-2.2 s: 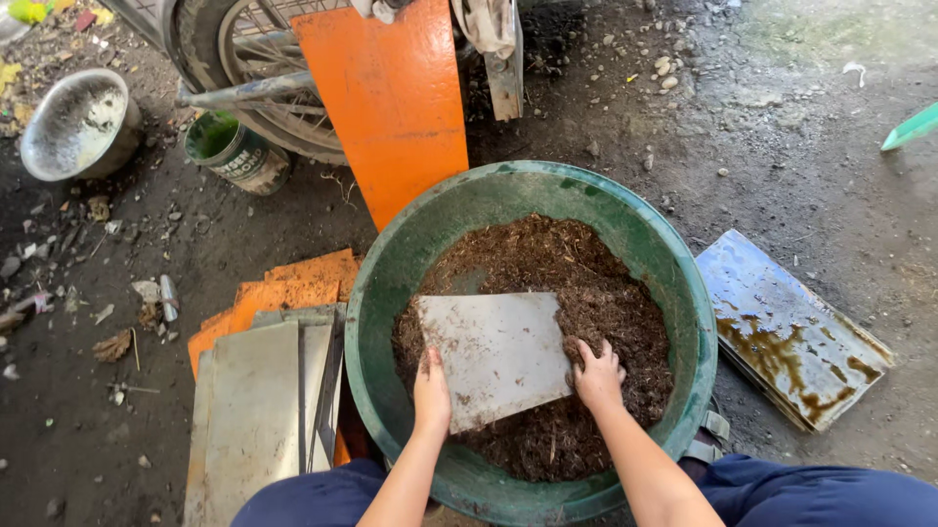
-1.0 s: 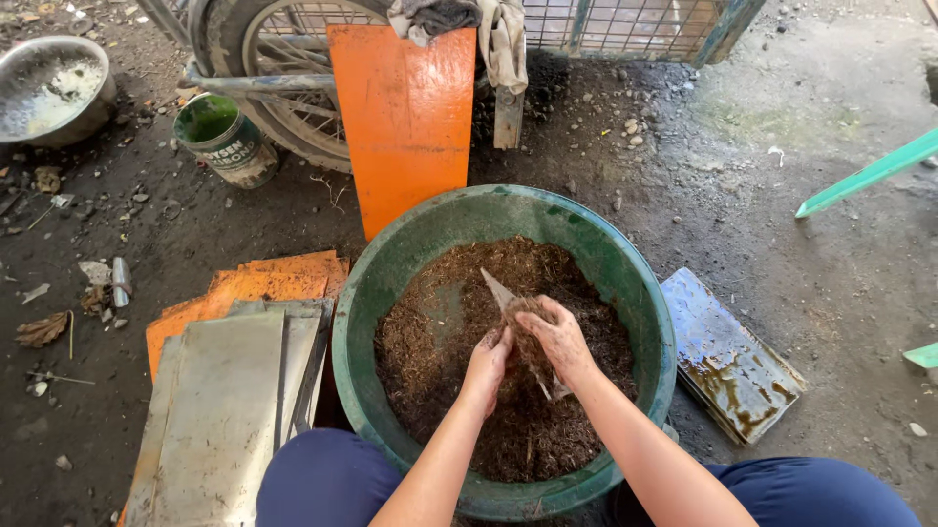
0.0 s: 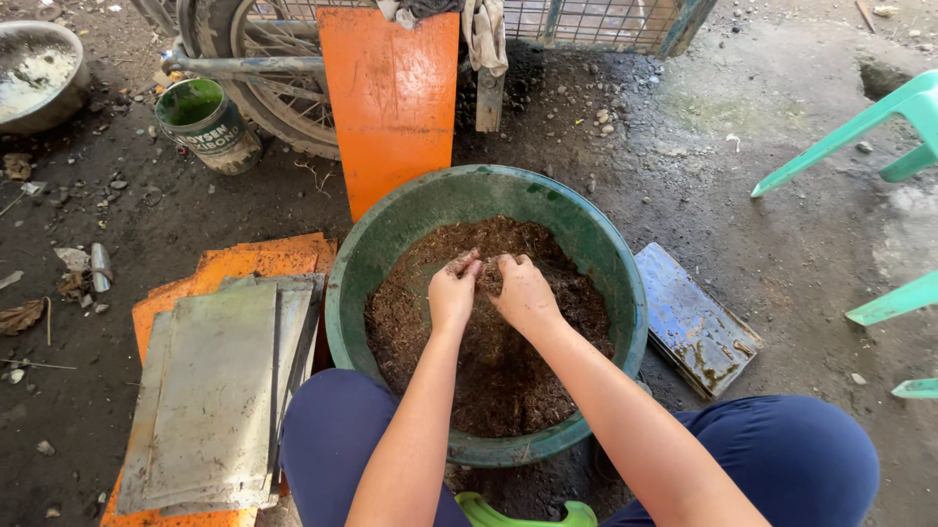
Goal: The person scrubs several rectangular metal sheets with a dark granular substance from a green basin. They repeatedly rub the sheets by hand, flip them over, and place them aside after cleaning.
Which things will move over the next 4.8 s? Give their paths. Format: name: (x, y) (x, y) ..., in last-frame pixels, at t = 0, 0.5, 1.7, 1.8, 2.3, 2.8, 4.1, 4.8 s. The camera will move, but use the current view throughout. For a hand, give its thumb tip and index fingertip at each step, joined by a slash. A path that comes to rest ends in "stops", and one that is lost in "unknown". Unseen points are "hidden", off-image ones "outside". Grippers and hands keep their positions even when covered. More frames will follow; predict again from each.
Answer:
rectangular gray metal sheet: (488, 315) (506, 304) (503, 270) (484, 265) (484, 320) (486, 332) (468, 338) (520, 337)
left hand: (475, 264)/(473, 255) (477, 253)/(475, 250) (505, 285)/(515, 250) (498, 284)/(506, 257) (459, 298)/(459, 282) (461, 322)/(464, 309) (389, 334)/(379, 326) (480, 321)/(478, 312)
right hand: (492, 299)/(503, 261) (497, 321)/(507, 293) (528, 312)/(525, 285) (530, 305)/(525, 276) (484, 269)/(489, 267) (542, 283)/(538, 304) (593, 240)/(576, 254) (466, 272)/(474, 261)

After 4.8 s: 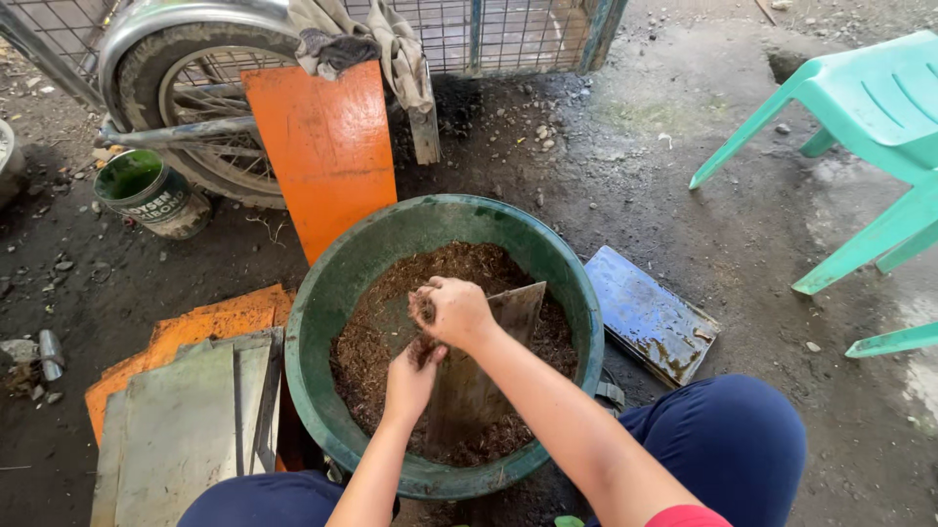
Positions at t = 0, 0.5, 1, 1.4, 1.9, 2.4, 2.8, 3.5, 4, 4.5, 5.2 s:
rectangular gray metal sheet: (481, 359) (468, 369) (464, 376) (474, 375) (502, 367) (490, 377) (485, 387) (424, 394) (380, 418) (415, 401) (419, 383)
left hand: (440, 350)/(437, 341) (430, 344)/(428, 338) (417, 355)/(414, 349) (429, 358)/(423, 352) (452, 379)/(453, 375) (438, 394)/(438, 382) (434, 400)/(434, 393) (363, 391)/(351, 375) (310, 427)/(291, 414) (359, 390)/(347, 374) (351, 363)/(352, 356)
right hand: (415, 305)/(422, 293) (477, 286)/(482, 288) (508, 251)/(504, 263) (546, 296)/(538, 321) (464, 299)/(471, 304) (510, 305)/(511, 309) (466, 322)/(467, 323) (505, 356)/(519, 315) (474, 371)/(469, 331) (504, 389)/(501, 349) (386, 385)/(390, 361)

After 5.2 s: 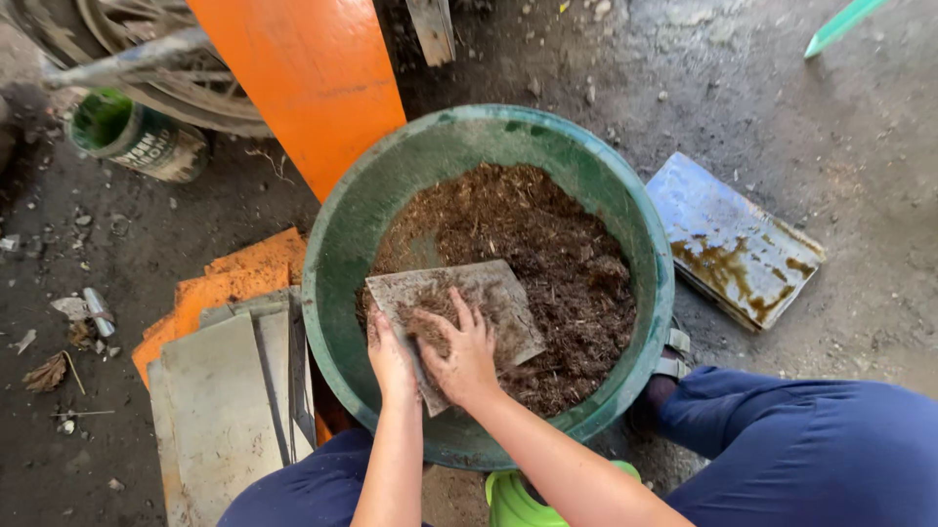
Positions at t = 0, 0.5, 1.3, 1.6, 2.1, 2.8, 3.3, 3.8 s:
rectangular gray metal sheet: (454, 328) (446, 355) (449, 340) (446, 349) (448, 333) (446, 333) (455, 345) (417, 367)
left hand: (377, 315)/(379, 303) (371, 342)/(367, 332) (393, 323)/(393, 317) (383, 335)/(380, 325) (373, 316)/(382, 302) (375, 315)/(367, 305) (435, 353)/(430, 337) (380, 404)/(374, 376)
right hand: (414, 345)/(417, 316) (502, 298)/(506, 276) (454, 265)/(454, 257) (505, 296)/(515, 283) (402, 333)/(396, 316) (458, 366)/(454, 350) (471, 323)/(474, 303) (505, 256)/(510, 244)

